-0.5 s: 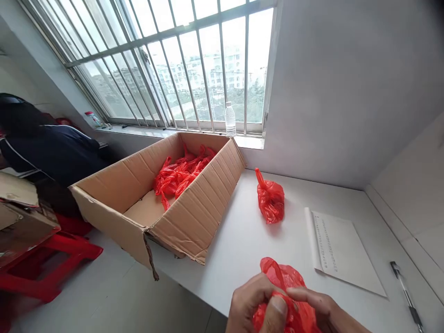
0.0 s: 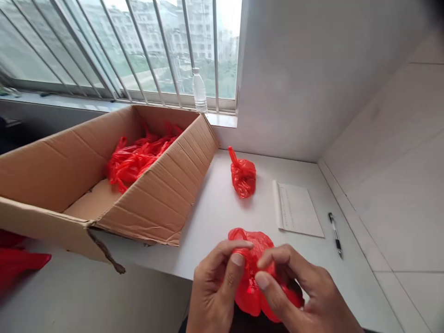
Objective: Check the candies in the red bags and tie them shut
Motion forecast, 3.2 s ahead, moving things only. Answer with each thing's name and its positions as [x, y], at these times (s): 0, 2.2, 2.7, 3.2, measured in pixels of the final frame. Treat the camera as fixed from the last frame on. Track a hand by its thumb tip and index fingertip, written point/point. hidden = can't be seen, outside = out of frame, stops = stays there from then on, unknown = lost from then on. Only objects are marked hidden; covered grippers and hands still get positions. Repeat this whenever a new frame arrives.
red plastic candy bag: [255, 273] [243, 268] [238, 258] [239, 258]
right hand: [254, 276]/[253, 276] [261, 246]/[246, 231] [272, 236]/[267, 231] [275, 234]/[274, 238]

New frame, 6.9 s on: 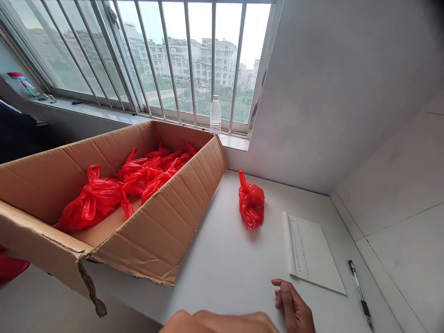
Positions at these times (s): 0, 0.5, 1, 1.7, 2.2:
red plastic candy bag: [251, 205] [251, 205] [251, 205] [248, 232] [243, 264]
right hand: [285, 284]/[274, 287] [287, 282]/[280, 301] [290, 280]/[276, 284] [288, 279]/[278, 277] [265, 265]/[257, 253]

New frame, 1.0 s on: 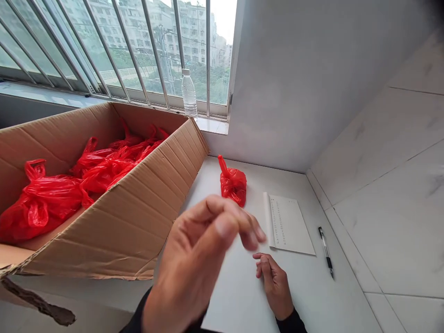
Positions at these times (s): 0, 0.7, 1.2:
red plastic candy bag: [233, 185] [228, 220] [224, 250]
left hand: [215, 200]/[221, 203] [216, 233]/[220, 233] [209, 246]/[210, 243]
right hand: [266, 258]/[255, 263] [265, 257]/[256, 256] [244, 248]/[236, 239]

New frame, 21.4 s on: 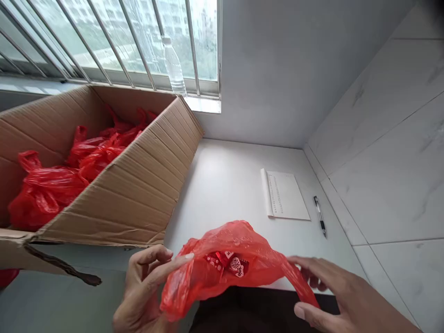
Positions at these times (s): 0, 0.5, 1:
red plastic candy bag: [229, 261] [262, 298] [247, 241]
left hand: [191, 278]/[190, 261] [155, 231]/[180, 241] [243, 234]/[243, 219]

